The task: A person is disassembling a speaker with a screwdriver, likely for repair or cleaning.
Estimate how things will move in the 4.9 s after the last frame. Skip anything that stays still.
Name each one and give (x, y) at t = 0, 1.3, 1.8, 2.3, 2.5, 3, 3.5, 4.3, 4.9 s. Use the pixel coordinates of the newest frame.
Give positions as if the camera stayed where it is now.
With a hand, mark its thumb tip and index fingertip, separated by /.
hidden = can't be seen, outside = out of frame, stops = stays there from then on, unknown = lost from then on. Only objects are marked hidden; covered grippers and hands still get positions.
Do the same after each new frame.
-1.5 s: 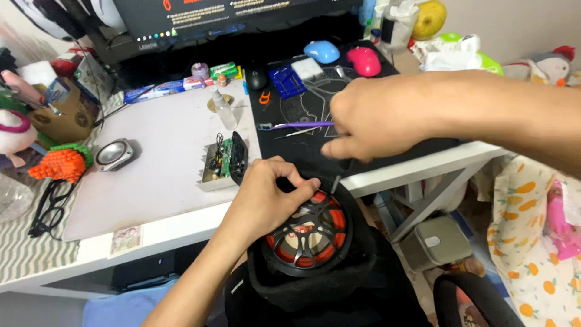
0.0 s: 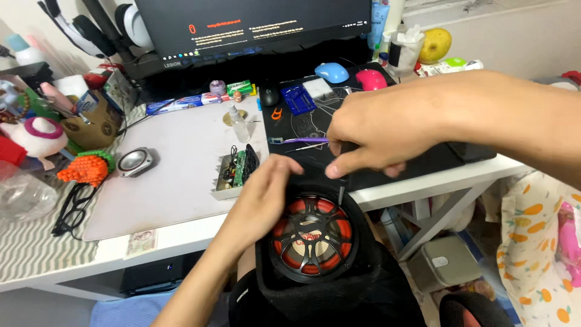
black-handled screwdriver: (347, 163) (348, 165) (348, 165) (348, 167) (348, 151) (307, 147) (281, 163) (267, 168) (270, 175)
left hand: (283, 168)/(301, 178) (234, 207)/(239, 194) (247, 196)/(250, 186) (265, 196)/(266, 185) (272, 196)/(276, 190) (276, 207)/(284, 205) (277, 206)/(269, 189) (273, 206)/(264, 173) (274, 205)/(280, 191)
right hand: (332, 178)/(346, 155) (334, 173)/(373, 157) (339, 180)/(344, 171) (337, 182)/(354, 180) (336, 166)/(355, 168) (301, 159)/(306, 159) (284, 167)/(287, 169) (273, 168)/(276, 167) (258, 174)/(291, 161)

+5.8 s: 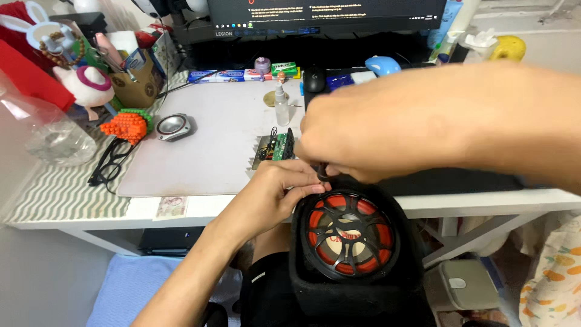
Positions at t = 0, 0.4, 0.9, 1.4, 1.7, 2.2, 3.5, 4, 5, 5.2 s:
black-handled screwdriver: (322, 165) (321, 160) (312, 155) (312, 151) (319, 156) (322, 157) (309, 152) (312, 148) (318, 147) (321, 151)
left hand: (321, 188)/(329, 189) (324, 188)/(327, 191) (321, 185)/(325, 187) (319, 184)/(326, 186) (319, 185)/(328, 182) (314, 185)/(323, 189) (314, 182)/(320, 183) (315, 179)/(321, 184) (316, 180)/(327, 188) (316, 184)/(328, 188)
right hand: (350, 162)/(361, 159) (311, 157)/(337, 159) (305, 147)/(321, 149) (309, 144)/(310, 137) (301, 144)/(328, 136) (307, 155)/(349, 139) (296, 153)/(314, 159) (310, 150)/(304, 143) (318, 149)/(319, 141) (306, 152)/(343, 135)

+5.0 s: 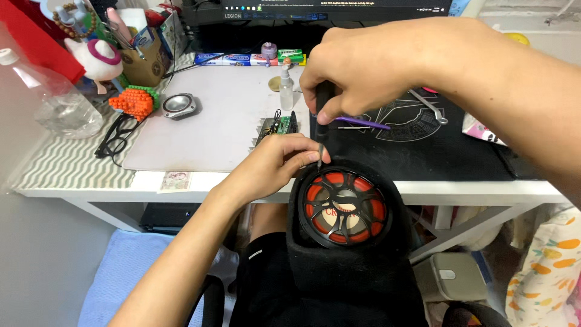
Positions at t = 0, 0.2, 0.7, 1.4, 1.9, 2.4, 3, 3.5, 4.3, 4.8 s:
black-handled screwdriver: (323, 120) (326, 125) (318, 129) (323, 137) (321, 133) (319, 126) (320, 123) (329, 129) (336, 130) (336, 135)
left hand: (319, 154)/(329, 162) (319, 157)/(330, 162) (323, 157)/(328, 165) (317, 156)/(325, 168) (315, 155)/(326, 168) (313, 153)/(325, 164) (313, 154)/(326, 161) (313, 180)/(330, 160) stops
right hand: (323, 121)/(324, 115) (311, 124)/(347, 110) (313, 127)/(320, 122) (306, 129)/(355, 115) (316, 131)/(341, 120) (324, 128)/(328, 124) (323, 127)/(329, 117) (317, 123)/(362, 114) (324, 139)/(340, 129) (328, 147)/(320, 128)

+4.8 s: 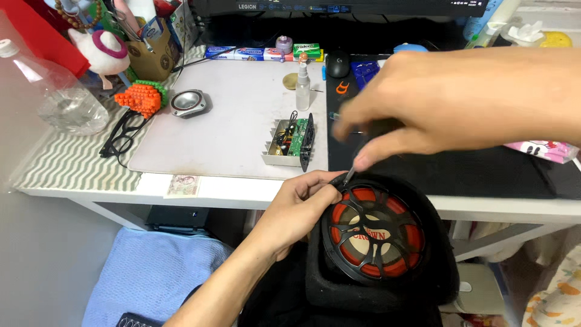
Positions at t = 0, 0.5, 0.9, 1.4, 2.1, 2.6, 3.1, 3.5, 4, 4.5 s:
black-handled screwdriver: (365, 150) (354, 160) (361, 157) (354, 168) (356, 168) (367, 158) (359, 150) (357, 119) (349, 120) (425, 132)
black speaker box with red cone and grille: (377, 234) (373, 238) (374, 241) (370, 240) (374, 239) (375, 236) (372, 231) (370, 230) stops
left hand: (336, 192)/(353, 174) (332, 197)/(351, 177) (333, 203)/(351, 179) (329, 200)/(347, 177) (331, 199)/(352, 178) (330, 177)/(352, 164) (342, 186)/(352, 183) (348, 174)/(341, 171) (340, 173)/(341, 172) (286, 140)/(292, 138)
right hand: (357, 164)/(346, 140) (373, 157)/(375, 171) (372, 163)/(392, 155) (357, 176)/(382, 176) (366, 167)/(387, 175) (368, 166)/(399, 152) (351, 169)/(394, 141) (350, 147)/(334, 132) (342, 139)/(335, 125) (396, 147)/(370, 122)

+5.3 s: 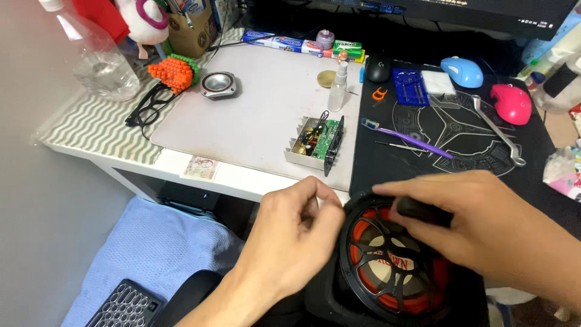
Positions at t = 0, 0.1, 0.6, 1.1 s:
black-handled screwdriver: (425, 213) (425, 211) (454, 199) (454, 217)
black speaker box with red cone and grille: (396, 263) (397, 264) (402, 270) (407, 293)
left hand: (330, 208)/(337, 218) (342, 213)/(347, 210) (363, 229)/(359, 229) (358, 247)/(361, 248)
right hand: (398, 222)/(370, 192) (397, 221)/(380, 204) (400, 207)/(395, 218) (390, 226)/(401, 240)

